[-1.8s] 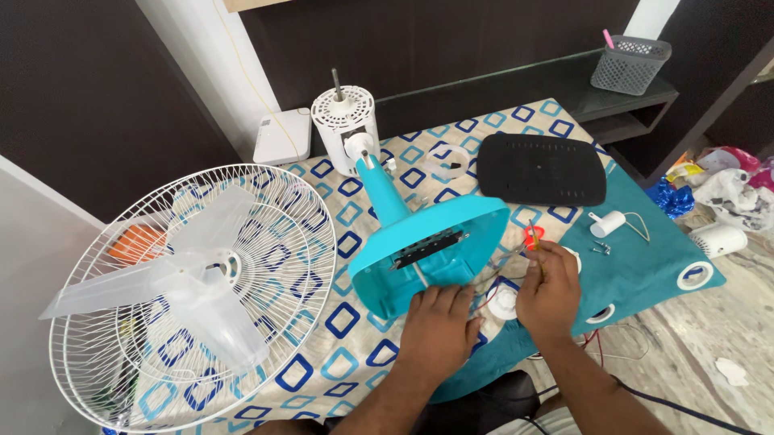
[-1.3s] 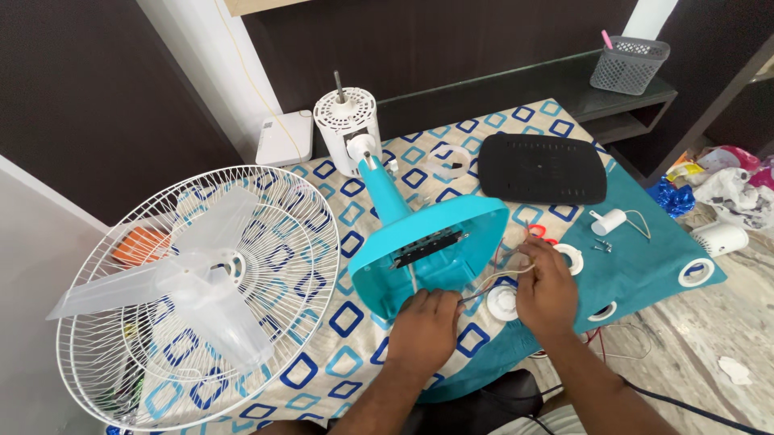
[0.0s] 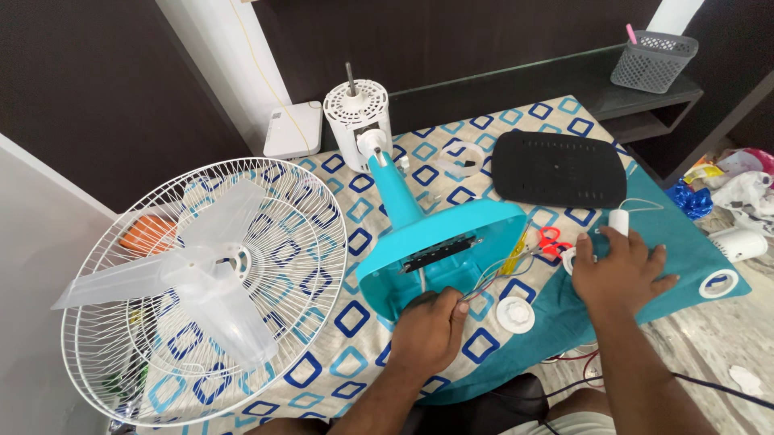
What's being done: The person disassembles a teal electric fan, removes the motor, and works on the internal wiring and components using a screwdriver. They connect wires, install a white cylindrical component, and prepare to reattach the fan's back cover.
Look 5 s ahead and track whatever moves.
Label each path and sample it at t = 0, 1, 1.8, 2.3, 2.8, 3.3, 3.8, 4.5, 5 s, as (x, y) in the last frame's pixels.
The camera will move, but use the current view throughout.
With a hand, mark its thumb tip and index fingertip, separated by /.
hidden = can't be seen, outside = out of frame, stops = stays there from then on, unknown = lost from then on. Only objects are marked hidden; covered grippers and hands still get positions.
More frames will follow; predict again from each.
bundle of fan wires: (474, 291) (474, 292) (476, 294) (474, 297) (457, 327) (454, 320) (457, 303) (460, 303) (467, 300)
white cylindrical capacitor: (618, 222) (631, 233) (535, 283) stops
left hand: (464, 304)/(458, 304) (461, 305)/(455, 306) (469, 305)/(465, 301) (462, 304)/(462, 302) (453, 313)/(462, 308) (462, 303)/(467, 301) (459, 294)/(466, 289) (463, 301)/(467, 290) (462, 281)/(455, 271)
right hand: (579, 241)/(603, 230) (597, 253)/(614, 247) (486, 296)/(471, 287) (494, 287)/(476, 286) (470, 334)/(455, 318) (469, 336)/(470, 333) (467, 306)/(471, 305) (473, 297)/(483, 300) (466, 307)/(477, 311)

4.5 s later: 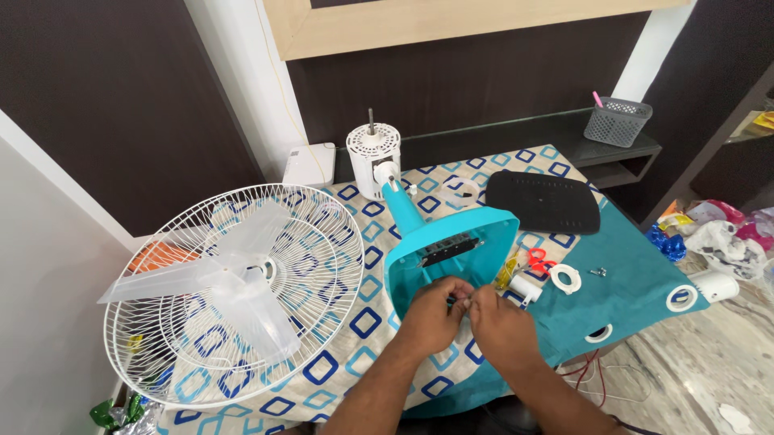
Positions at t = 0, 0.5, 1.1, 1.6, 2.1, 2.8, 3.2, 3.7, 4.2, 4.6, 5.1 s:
bundle of fan wires: (463, 302) (469, 299) (471, 299) (474, 305) (473, 307) (473, 306) (472, 313) (475, 314) (478, 314) (479, 310) (484, 309)
left hand: (465, 301)/(469, 292) (464, 284)/(457, 278) (470, 292)/(453, 275) (472, 300)/(462, 285) (468, 300)/(460, 286) (467, 305)/(464, 292) (473, 345)/(473, 317) (478, 328)/(482, 306) (468, 323)/(478, 315) (470, 315)/(475, 313) (465, 315)/(462, 312)
right hand: (473, 301)/(482, 303) (467, 309)/(477, 311) (475, 310)/(485, 305) (475, 316)/(481, 318) (480, 318)/(493, 319) (475, 315)/(471, 320) (474, 319)/(468, 324) (477, 327)/(471, 322) (471, 326)/(478, 328) (479, 320)/(483, 321) (486, 321)/(486, 321)

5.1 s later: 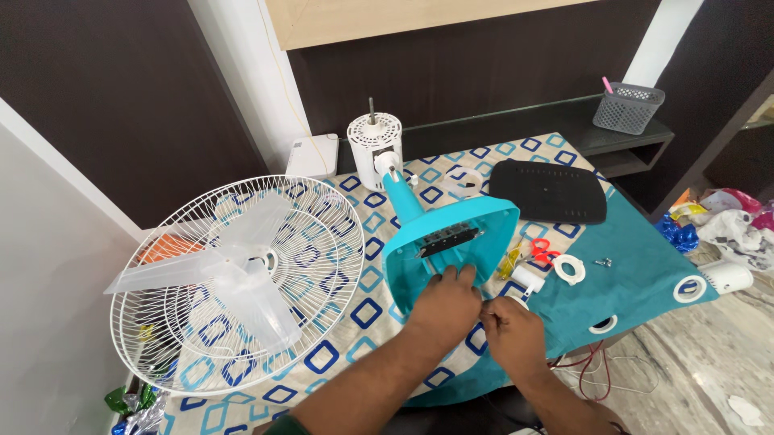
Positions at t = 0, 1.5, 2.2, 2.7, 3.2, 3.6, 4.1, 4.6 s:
bundle of fan wires: (484, 300) (467, 304) (468, 306) (463, 307) (461, 311) (460, 310) stops
left hand: (465, 305)/(462, 302) (479, 362)/(452, 324) (466, 324)/(456, 312) (462, 314)/(468, 318) (460, 312)/(463, 314) (461, 309)/(463, 310) stops
right hand: (487, 312)/(487, 312) (480, 307)/(482, 305) (477, 308)/(479, 307) (474, 311)/(474, 308) (469, 324)/(469, 316) (469, 328)/(469, 319) (464, 318)/(467, 313) (464, 315)/(468, 312)

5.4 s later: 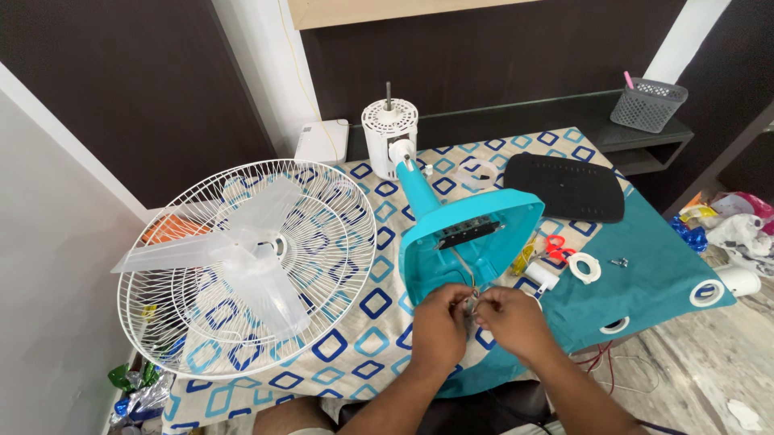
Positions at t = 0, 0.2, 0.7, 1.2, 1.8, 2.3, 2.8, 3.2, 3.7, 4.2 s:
left hand: (462, 302)/(470, 288) (470, 317)/(484, 291) (467, 311)/(484, 287) (460, 295)/(475, 282) (465, 295)/(467, 269) (475, 309)/(451, 287) (466, 299)/(462, 281) (472, 299)/(474, 288) (467, 287)/(472, 280) (462, 288)/(466, 278)
right hand: (479, 309)/(475, 313) (480, 301)/(471, 307) (491, 294)/(474, 301) (488, 301)/(477, 307) (493, 312)/(481, 324) (495, 310)/(483, 318) (495, 304)/(489, 302) (481, 307)/(480, 283) (479, 307)/(478, 297) (466, 339)/(481, 315)

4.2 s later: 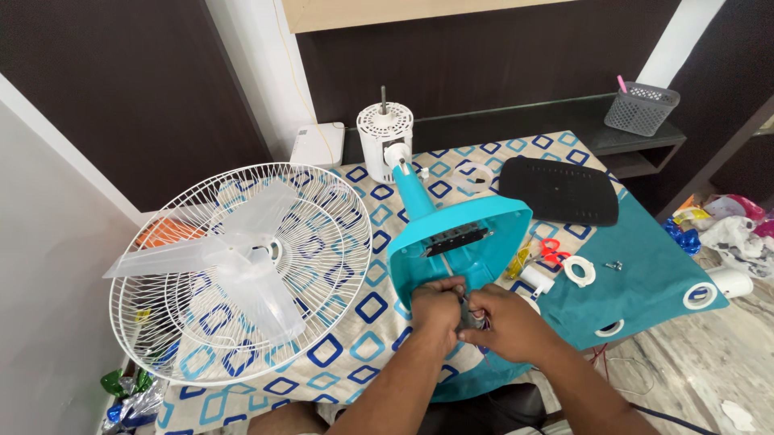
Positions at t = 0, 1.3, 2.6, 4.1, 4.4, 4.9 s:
left hand: (459, 290)/(463, 280) (461, 285)/(443, 278) (460, 284)/(444, 279) (466, 296)/(459, 293) (464, 295)/(457, 294) (467, 308)/(463, 298)
right hand: (463, 341)/(478, 317) (477, 336)/(486, 330) (480, 316)/(491, 312) (476, 315)/(477, 305) (475, 320)/(479, 314) (478, 305)/(472, 308)

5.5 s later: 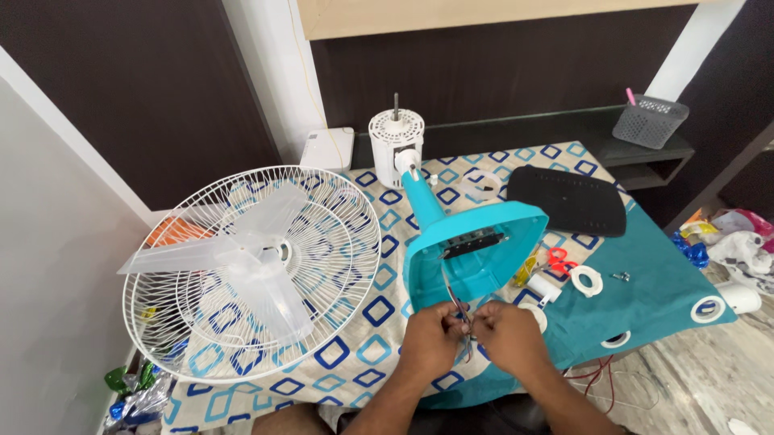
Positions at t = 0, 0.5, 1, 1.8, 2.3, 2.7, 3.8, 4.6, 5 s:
bundle of fan wires: (463, 314) (464, 313) (463, 313) (464, 314) (459, 333) (459, 324) (440, 327) (455, 309) (469, 304)
left hand: (465, 325)/(467, 307) (468, 335)/(467, 320) (465, 334)/(464, 320) (463, 307)/(469, 308) (457, 302)/(465, 313) (459, 305)/(466, 310) (418, 351)/(416, 371) (440, 327)/(433, 315) (433, 307)/(389, 263)
right hand: (473, 322)/(477, 321) (471, 320)/(476, 314) (482, 314)/(473, 309) (473, 335)/(469, 308) (468, 383)/(467, 385) (483, 346)/(474, 333) (456, 313)/(450, 300) (477, 306)/(467, 309) (490, 289)/(479, 293)

